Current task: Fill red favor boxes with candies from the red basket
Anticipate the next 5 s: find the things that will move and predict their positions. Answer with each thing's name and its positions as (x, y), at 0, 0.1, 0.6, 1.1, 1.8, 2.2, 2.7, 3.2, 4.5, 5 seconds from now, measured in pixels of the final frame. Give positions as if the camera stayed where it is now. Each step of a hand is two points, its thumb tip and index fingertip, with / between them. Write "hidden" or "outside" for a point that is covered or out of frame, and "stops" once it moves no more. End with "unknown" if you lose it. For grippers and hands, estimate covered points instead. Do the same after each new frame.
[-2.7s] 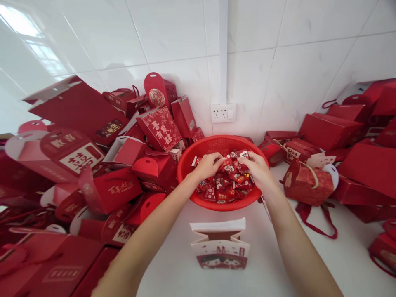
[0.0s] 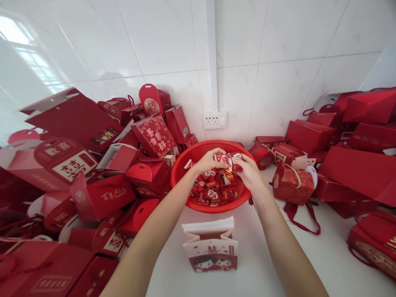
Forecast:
red and white favor box with cartoon couple: (211, 247) (211, 247) (211, 247) (211, 247) (211, 247) (211, 247) (211, 247) (211, 247) (211, 227) (212, 229)
handful of red and white wrapped candies: (230, 161) (231, 160) (232, 160) (232, 161) (237, 158) (234, 159) (224, 172) (216, 178) (243, 200) (229, 204)
orange-red wrapped candy: hidden hidden hidden hidden hidden (213, 169) (201, 166) (198, 166) (218, 190) (207, 223)
left hand: (228, 166)/(225, 156) (228, 163)/(226, 155) (228, 164)/(226, 154) (217, 178)/(219, 175) (212, 187)/(217, 184) (216, 177)/(217, 159) (206, 177)/(197, 161) (200, 174)/(192, 163) (200, 210)/(205, 215) (196, 224)/(209, 206)
right hand: (231, 158)/(233, 156) (232, 157)/(234, 156) (232, 156)/(235, 156) (233, 156)/(236, 156) (240, 151)/(245, 153) (236, 151)/(238, 150) (220, 176)/(217, 165) (210, 187)/(203, 171) (237, 208)/(224, 191) (222, 209)/(211, 201)

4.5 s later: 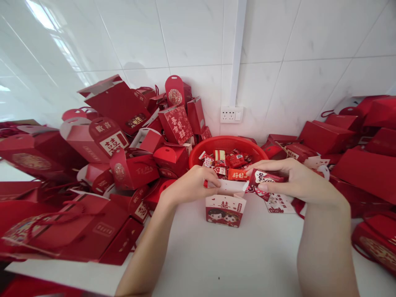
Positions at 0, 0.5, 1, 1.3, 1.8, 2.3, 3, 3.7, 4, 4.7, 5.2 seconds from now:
red and white favor box with cartoon couple: (225, 207) (225, 209) (225, 211) (225, 211) (225, 211) (226, 211) (223, 190) (227, 187) (227, 188) (223, 188) (235, 191)
handful of red and white wrapped candies: (262, 181) (248, 184) (231, 183) (234, 179) (231, 177) hidden hidden hidden hidden hidden hidden
orange-red wrapped candy: (236, 174) (225, 200) hidden hidden hidden hidden hidden hidden hidden hidden hidden
left hand: (219, 189)/(223, 194) (215, 200)/(226, 187) (217, 201)/(222, 192) (216, 203)/(224, 189) (214, 203)/(224, 188) (218, 202)/(227, 187) (212, 168)/(215, 153) (215, 169)/(217, 156) (214, 170)/(217, 165) (213, 160)/(214, 148) (220, 169)/(216, 178)
right hand: (256, 187)/(245, 173) (242, 188)/(232, 181) (227, 186)/(231, 190) (229, 184)/(232, 190) (227, 181)/(230, 189) (230, 180)/(223, 179) (237, 173)/(232, 154) (238, 161)/(230, 161) (241, 157)/(239, 170) (243, 165)/(245, 175) (254, 166)/(252, 176)

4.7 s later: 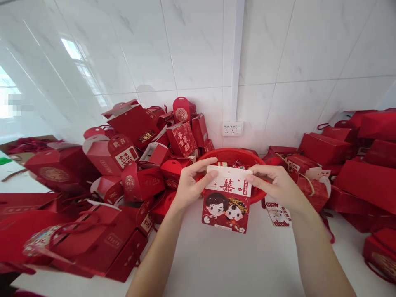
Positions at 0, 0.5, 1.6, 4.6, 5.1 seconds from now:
red and white favor box with cartoon couple: (226, 198) (238, 201) (242, 200) (142, 94) (146, 98)
left hand: (217, 172)/(217, 161) (223, 180)/(220, 188) (225, 177)/(227, 182) (135, 88)/(127, 87) unknown
right hand: (244, 176)/(246, 185) (254, 176)/(253, 186) (259, 172)/(271, 187) (243, 171)/(244, 180) (242, 171)/(243, 180)

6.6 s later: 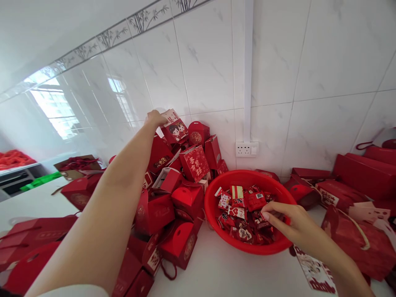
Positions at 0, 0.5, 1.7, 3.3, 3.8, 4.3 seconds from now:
right hand: (263, 211)/(263, 222) (266, 210)/(265, 219) (362, 203)/(353, 191) outside outside (287, 177)/(290, 171)

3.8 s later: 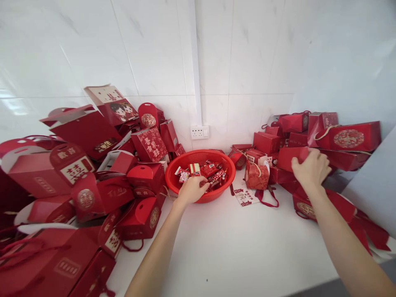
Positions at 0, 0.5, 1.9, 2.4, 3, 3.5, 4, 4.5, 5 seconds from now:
red favor box with rope handles and white interior: (238, 158) (238, 160) (213, 226) (214, 231) (225, 237) (213, 228) (210, 225) stops
left hand: (207, 184)/(209, 185) (206, 185)/(208, 187) (206, 212)/(214, 210) (204, 216)/(213, 203) (199, 236)/(207, 215) (194, 216)/(192, 211) (192, 199)/(188, 201) (198, 186)/(201, 188) (204, 199)/(211, 182)
right hand: (291, 155)/(300, 148) (227, 148)/(229, 144) (220, 201)/(216, 196) (216, 208)/(214, 199) (242, 226)/(222, 201) (232, 234)/(216, 204) (231, 222)/(219, 204) (215, 164)/(214, 163) (212, 165)/(211, 165)

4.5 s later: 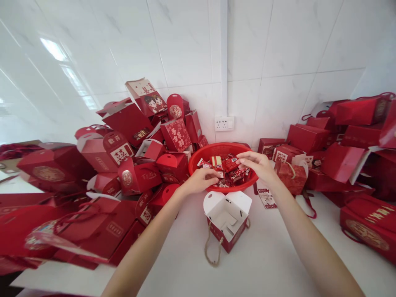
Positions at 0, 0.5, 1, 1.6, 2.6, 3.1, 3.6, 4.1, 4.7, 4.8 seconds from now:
handful of red and white wrapped candies: hidden hidden (224, 161) (228, 161) (248, 159) (249, 158) (243, 158) (247, 158) stops
left hand: (218, 179)/(222, 181) (224, 192)/(233, 176) (229, 169)/(228, 164) (230, 156)/(231, 153) (234, 182)/(237, 174) (226, 159)/(231, 158) (231, 156)/(234, 157) (219, 172)/(222, 173) (223, 180)/(224, 177) (224, 174)/(222, 175)
right hand: (239, 159)/(238, 157) (235, 159)/(234, 158) (234, 159)/(234, 157) (228, 162)/(230, 157) (243, 148)/(246, 151) (245, 150)/(244, 148) (242, 151)/(241, 148) (245, 149)/(247, 150) (248, 151)/(247, 149) (247, 152)/(246, 149)

